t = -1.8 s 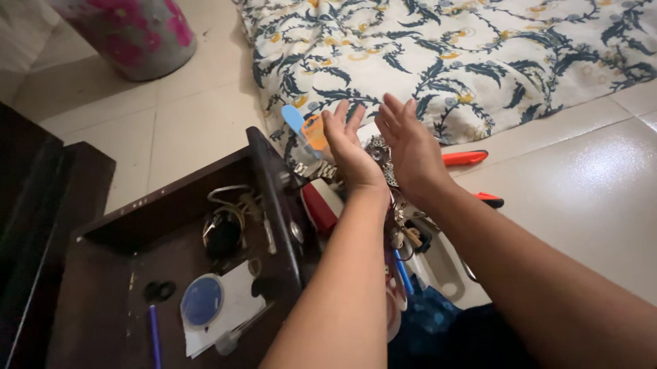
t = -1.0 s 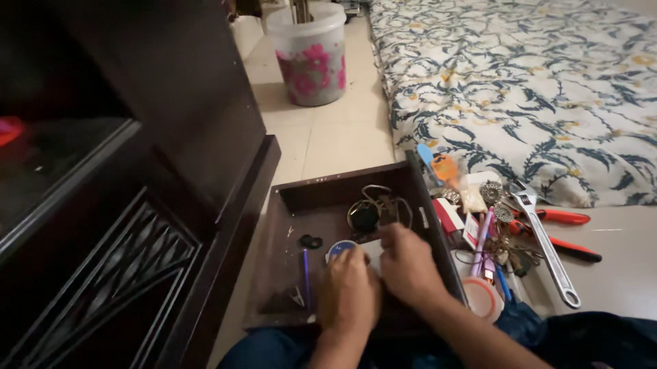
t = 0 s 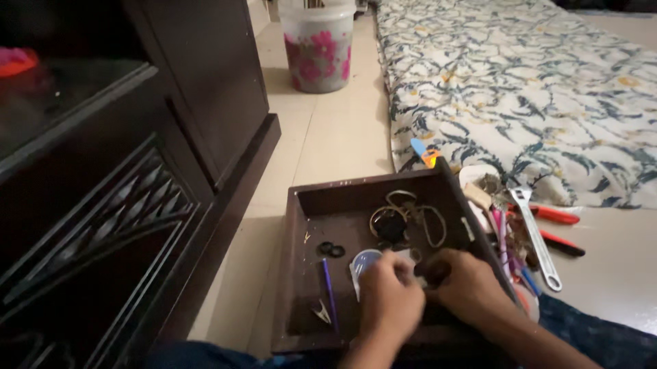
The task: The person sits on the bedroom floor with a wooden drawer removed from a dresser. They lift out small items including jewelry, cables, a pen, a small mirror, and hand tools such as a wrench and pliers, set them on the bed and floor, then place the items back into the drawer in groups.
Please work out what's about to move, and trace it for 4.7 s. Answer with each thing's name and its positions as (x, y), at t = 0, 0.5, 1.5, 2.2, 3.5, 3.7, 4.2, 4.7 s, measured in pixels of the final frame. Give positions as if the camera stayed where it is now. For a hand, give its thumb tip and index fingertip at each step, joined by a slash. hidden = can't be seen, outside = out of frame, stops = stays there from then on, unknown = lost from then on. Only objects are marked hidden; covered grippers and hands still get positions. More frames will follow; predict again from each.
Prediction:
round blue lid with white rim: (364, 263) (373, 280) (381, 285) (378, 288) (355, 290) stops
bunch of small dark trinkets: hidden hidden (404, 282) hidden (373, 230) (355, 254) (370, 272) (376, 274)
left hand: (402, 271)/(401, 261) (371, 290)/(352, 260) (381, 265)/(389, 270) (376, 260)/(373, 265) (362, 222)/(376, 231) (353, 228)/(377, 244) (369, 231)/(387, 257) (368, 228)/(391, 259)
right hand: (420, 291)/(428, 272) (423, 329)/(415, 286) (434, 285)/(429, 275) (414, 278)/(415, 272) (422, 323)/(412, 311) (422, 327)/(415, 315) (424, 327)/(426, 297) (412, 273)/(416, 273)

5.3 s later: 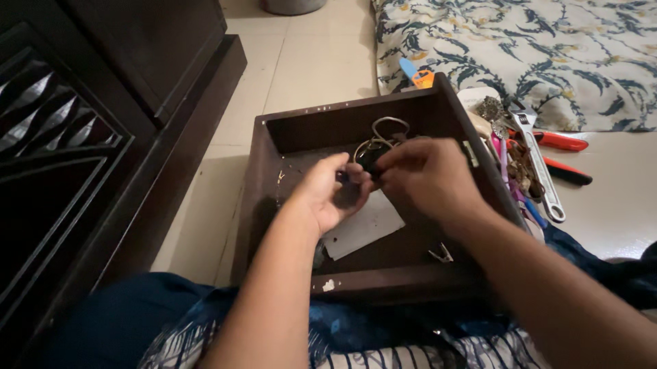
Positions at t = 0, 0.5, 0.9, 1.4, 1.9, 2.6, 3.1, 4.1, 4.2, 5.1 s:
bunch of gold bangles: (368, 153) (368, 153) (368, 153) (338, 169) (342, 181) (354, 192) (336, 160) (329, 150) (331, 157) (524, 148)
black fuzzy hair tie: (374, 160) (374, 159) (394, 158) (372, 149) (363, 164) (362, 169) (370, 169) (380, 154) (382, 154) (566, 159)
knotted grey cord: (394, 132) (394, 132) (394, 132) (394, 132) (394, 132) (394, 132) (394, 132) (365, 129) (363, 145) (394, 148)
bunch of small dark trinkets: (346, 178) (330, 188) (312, 186) hidden hidden hidden hidden hidden hidden hidden
left hand: (344, 151)/(355, 167) (312, 151)/(332, 163) (302, 155)/(308, 158) (311, 179)/(310, 175) (321, 180)/(316, 178) (335, 196)/(322, 186) (321, 160)/(315, 166) (311, 140)/(311, 125) (323, 129)/(328, 124) (529, 95)/(545, 92)
right hand: (385, 177)/(377, 160) (351, 178)/(357, 139) (366, 138)/(367, 130) (335, 161)/(344, 149) (342, 180)/(352, 157) (345, 183)/(355, 156) (333, 149)/(333, 147) (362, 129)/(348, 100) (373, 128)/(358, 105) (572, 116)/(550, 122)

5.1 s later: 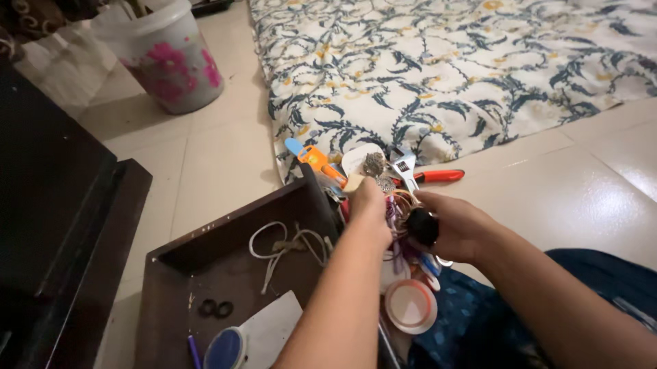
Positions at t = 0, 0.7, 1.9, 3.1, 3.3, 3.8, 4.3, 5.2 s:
round blue lid with white rim: (225, 350) (225, 350) outside (295, 304) (297, 315) (278, 337) (288, 338) (295, 346)
folded white paper receipt: (270, 327) (270, 327) (270, 327) (274, 341) (273, 338) (231, 295) (233, 294) (233, 316)
bunch of gold bangles: (401, 208) (393, 221) stops
black fuzzy hair tie: (422, 227) (394, 216) stops
left hand: (376, 176)/(390, 169) (326, 185)/(343, 180) (222, 362)/(212, 331) outside/(218, 329) outside/(227, 332) (188, 326)/(201, 318) (225, 346)/(178, 312) (180, 346)/(185, 316)
right hand: (409, 192)/(396, 201) (403, 229)/(409, 202) (236, 367)/(241, 329) (279, 281)/(276, 277) (268, 287)/(269, 286) (230, 312)/(239, 315) (236, 321)/(245, 319) (246, 335)/(255, 339)

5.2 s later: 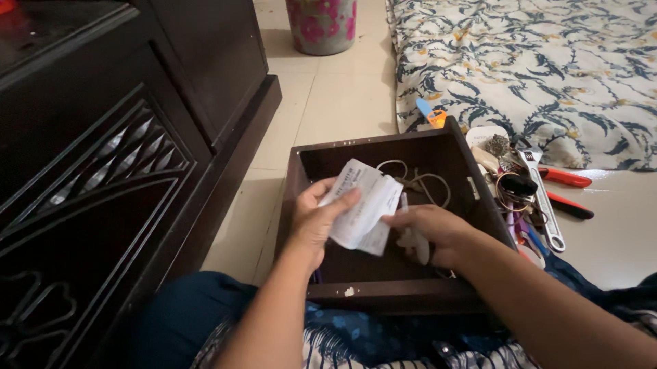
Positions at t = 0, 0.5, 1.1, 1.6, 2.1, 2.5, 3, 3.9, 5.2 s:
round blue lid with white rim: (417, 243) (412, 240) (412, 236) (411, 234) (416, 243) (508, 183) (523, 251) (500, 230) (500, 230)
folded white paper receipt: (362, 207) (353, 204) (358, 195) (369, 208) (375, 217) (480, 131) (503, 221) hidden hidden
knotted grey cord: (414, 183) (414, 183) (414, 183) (414, 183) (414, 183) (414, 183) (414, 183) (414, 183) (433, 190)
left hand: (356, 193)/(348, 181) (332, 185)/(325, 177) (266, 175)/(331, 167) (361, 202)/(366, 186) (326, 191)/(338, 197) (356, 205)/(361, 209) (383, 224)/(380, 219) (386, 208)/(365, 180) (388, 190)/(394, 173)
right hand: (384, 218)/(385, 225) (387, 215)/(386, 219) (388, 207)/(389, 211) (390, 199)/(390, 211) (388, 220)/(387, 214) (510, 146)/(494, 130) (512, 215)/(514, 226) (419, 221)/(414, 216) (445, 187)/(433, 177)

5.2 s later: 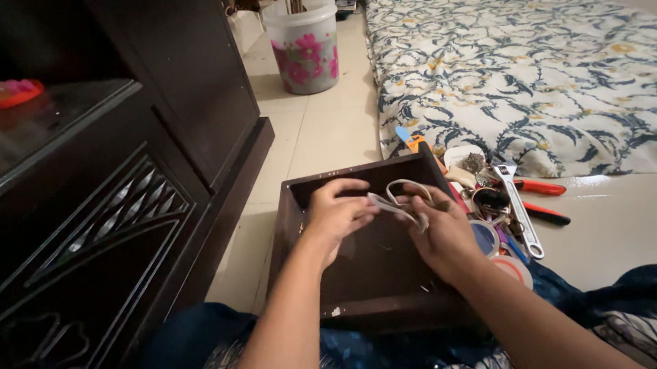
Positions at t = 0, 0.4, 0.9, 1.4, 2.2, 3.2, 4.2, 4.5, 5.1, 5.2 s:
knotted grey cord: (404, 204) (431, 207) (402, 217) (430, 209) (465, 176) (480, 186) stops
purple pen: (305, 266) (305, 266) (305, 266) (305, 266) (305, 266) hidden (314, 241) (322, 240) (366, 213) (360, 211)
metal clothespin: hidden (302, 294) (302, 294) (302, 294) (302, 294) hidden hidden hidden (338, 236) (341, 233)
left hand: (363, 207)/(368, 192) (380, 245)/(387, 237) (394, 211)/(392, 212) (422, 280)/(432, 267) (446, 136)/(450, 137) (332, 213)/(334, 203) (335, 271)/(327, 264) (323, 265)/(323, 253) (335, 241)/(328, 228) (337, 237)/(327, 227)
right hand: (412, 200)/(402, 192) (439, 191)/(432, 184) (397, 207)/(392, 211) (419, 179)/(420, 187) (475, 141)/(464, 150) (401, 176)/(392, 170) (356, 247)/(353, 249) (351, 282)/(340, 262) (360, 238)/(354, 231) (355, 225)/(346, 219)

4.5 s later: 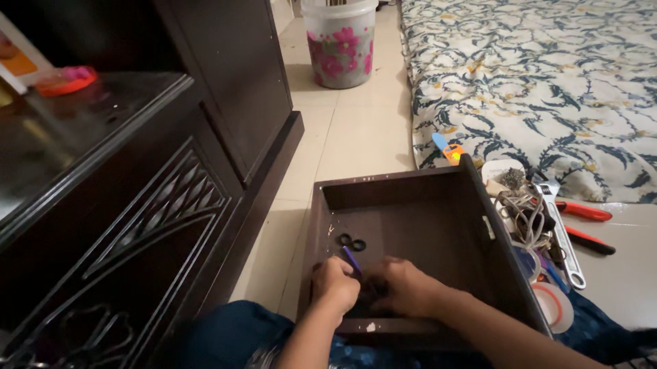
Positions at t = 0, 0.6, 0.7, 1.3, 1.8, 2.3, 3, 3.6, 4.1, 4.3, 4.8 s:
purple pen: (353, 262) (402, 237) (399, 236) (445, 232) (418, 235) (421, 227) (412, 240) (419, 243) (421, 209) (436, 180) (593, 249)
small black ring: (344, 240) (344, 240) (347, 237) (363, 225) (378, 214) (403, 238) (401, 256) (407, 254) hidden hidden hidden
small black ring: (357, 245) (357, 245) (357, 245) (357, 245) (357, 245) (357, 245) (357, 245) (371, 233) (420, 246) hidden hidden
left hand: (348, 283)/(349, 269) (365, 262)/(357, 246) (367, 258)/(356, 245) (353, 251)/(356, 223) (374, 217)/(374, 210) (338, 228)/(347, 216) (371, 240)/(364, 237) (360, 243)/(363, 231) (432, 247)/(435, 242) (455, 214)/(460, 211) (595, 241)/(596, 227)
right hand: (378, 307)/(368, 284) (391, 261)/(385, 252) (388, 248)/(378, 240) (429, 224)/(424, 220) (416, 216)/(397, 228) (410, 228)/(399, 229) (412, 232)/(401, 242) (424, 227)/(408, 239) (421, 215)/(410, 230) (444, 191)/(431, 208) (584, 241)/(572, 242)

